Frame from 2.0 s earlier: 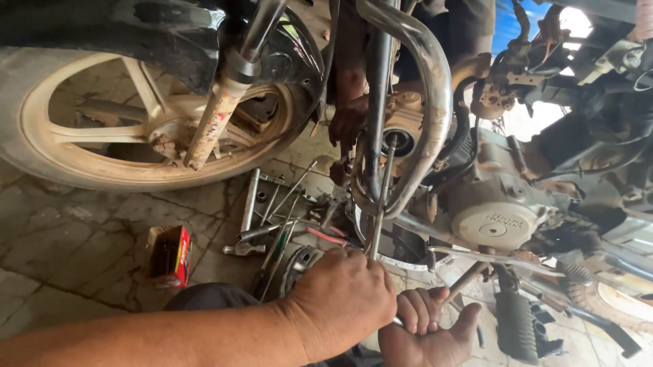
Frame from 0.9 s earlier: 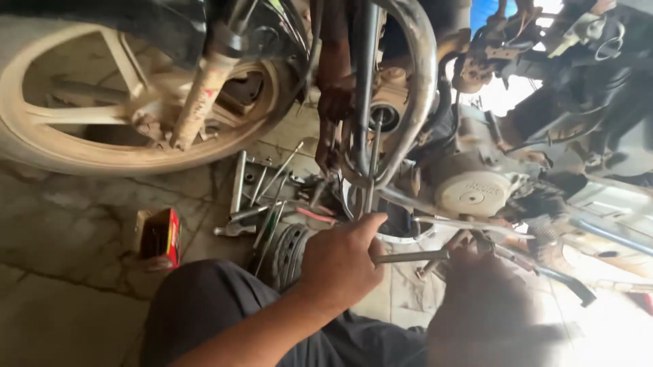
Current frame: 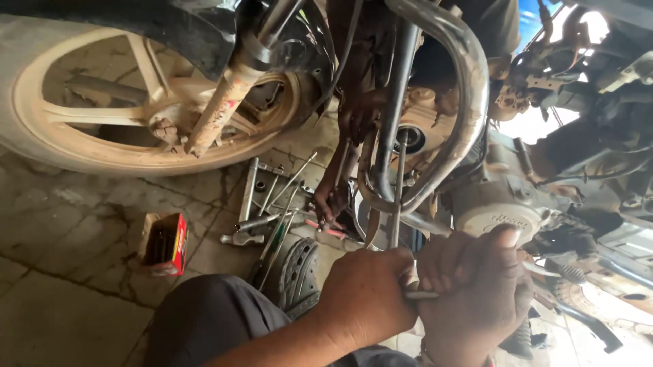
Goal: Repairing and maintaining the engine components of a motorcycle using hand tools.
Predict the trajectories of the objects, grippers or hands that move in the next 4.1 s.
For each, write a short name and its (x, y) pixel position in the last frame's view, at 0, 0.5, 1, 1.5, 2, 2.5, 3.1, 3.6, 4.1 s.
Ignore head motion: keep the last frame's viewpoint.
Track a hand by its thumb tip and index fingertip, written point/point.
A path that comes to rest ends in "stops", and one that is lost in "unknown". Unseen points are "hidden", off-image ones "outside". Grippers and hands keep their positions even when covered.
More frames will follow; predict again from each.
T-handle socket wrench: (396, 219) (397, 218) (397, 217) (397, 225) (405, 286) (420, 262) (417, 240) (411, 237) (416, 233)
left hand: (415, 300)/(400, 285) outside/(418, 358) (400, 263)/(408, 232) (381, 305)/(392, 246) (409, 335)/(427, 329) (422, 254)/(432, 271) (413, 236)/(429, 244) (410, 239)/(423, 245) (410, 249)/(411, 242)
right hand: (526, 241)/(473, 283) (262, 274)/(309, 225) (420, 357)/(437, 317) (390, 298)/(372, 254) unknown

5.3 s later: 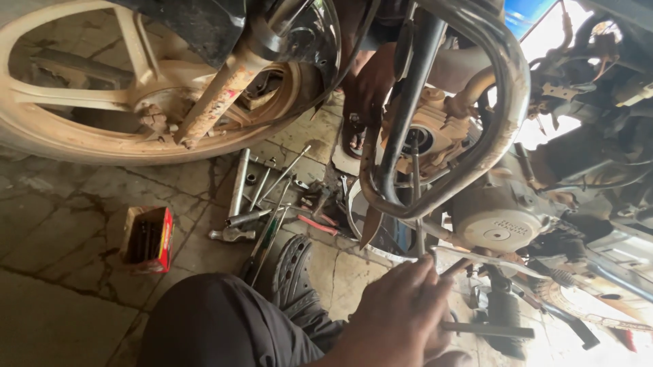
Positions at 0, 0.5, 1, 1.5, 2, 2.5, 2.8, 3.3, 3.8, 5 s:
T-handle socket wrench: (419, 232) (422, 237) (414, 225) (413, 227) (419, 233) (412, 226) (405, 224) (427, 258) (400, 256) (402, 226)
left hand: (454, 333)/(447, 282) (479, 353)/(468, 318) (421, 263)/(412, 254) (371, 246)/(366, 234) (376, 254)/(369, 240) (374, 252)/(369, 236) (375, 251)/(373, 235) (369, 250)/(368, 236) (404, 197)/(397, 207) (371, 195)/(387, 179)

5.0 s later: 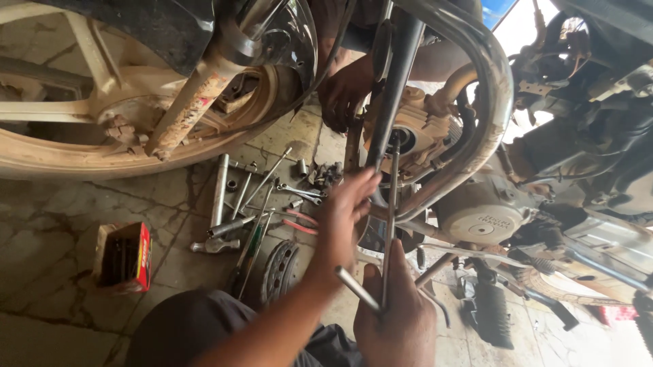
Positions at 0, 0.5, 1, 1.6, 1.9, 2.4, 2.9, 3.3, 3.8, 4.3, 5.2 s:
T-handle socket wrench: (390, 226) (400, 204) (384, 208) (392, 226) (394, 225) (397, 228) (397, 224) (395, 220) (396, 221) (393, 220) (389, 222)
left hand: (356, 198)/(371, 179) (468, 290)/(426, 317) (489, 334)/(463, 308) (368, 351)/(372, 274) (375, 308)/(400, 259) (388, 314)/(391, 298) (395, 327)/(396, 294) (399, 323)/(398, 290) (399, 323)/(401, 292) (404, 321)/(403, 299) (402, 308)/(399, 297)

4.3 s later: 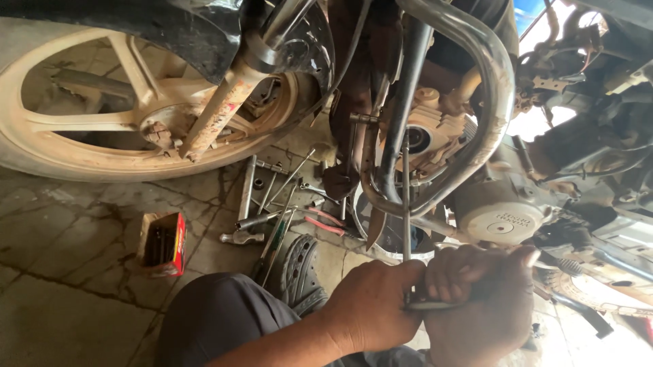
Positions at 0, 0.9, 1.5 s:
left hand: (417, 313)/(416, 292) (415, 300)/(412, 290) (430, 268)/(432, 269)
right hand: (539, 262)/(476, 287) (415, 343)/(402, 305) unknown

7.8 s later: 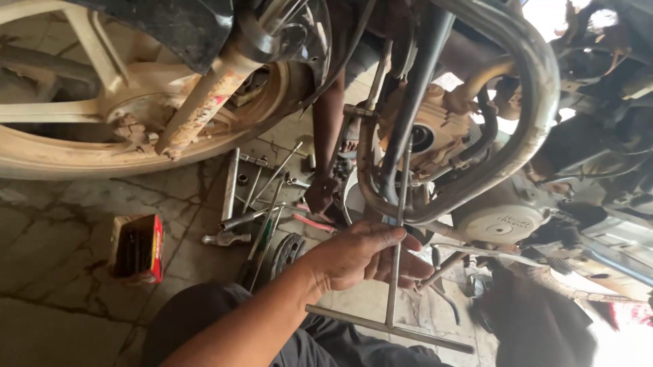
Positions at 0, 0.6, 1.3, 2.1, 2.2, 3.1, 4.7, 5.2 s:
T-handle socket wrench: (399, 232) (380, 235) (352, 279) (307, 247) (302, 246) (342, 252) (337, 262) (337, 262)
short metal pipe: (241, 220) (241, 220) (241, 220) (241, 220) (241, 220) (241, 220) hidden (210, 215)
left hand: (401, 232)/(417, 249) (384, 224)/(400, 241) (364, 287)/(367, 289) (314, 250)/(317, 249) (312, 249)/(316, 247) (330, 284)/(321, 275) unknown

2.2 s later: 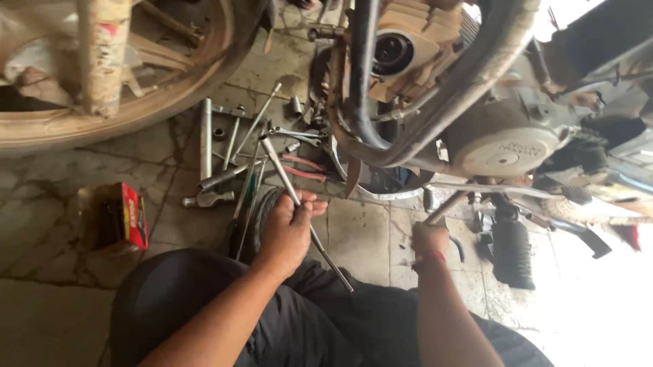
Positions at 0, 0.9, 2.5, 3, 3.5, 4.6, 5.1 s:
T-handle socket wrench: (297, 202) (351, 202) (339, 216) (339, 216) (339, 216) (349, 215) (346, 210)
short metal pipe: (220, 178) (220, 178) hidden (187, 175) (196, 197) (167, 200) (167, 200)
left hand: (310, 203)/(315, 201) (334, 239)/(326, 229) unknown
right hand: (414, 226)/(416, 234) (366, 238)/(369, 240) unknown

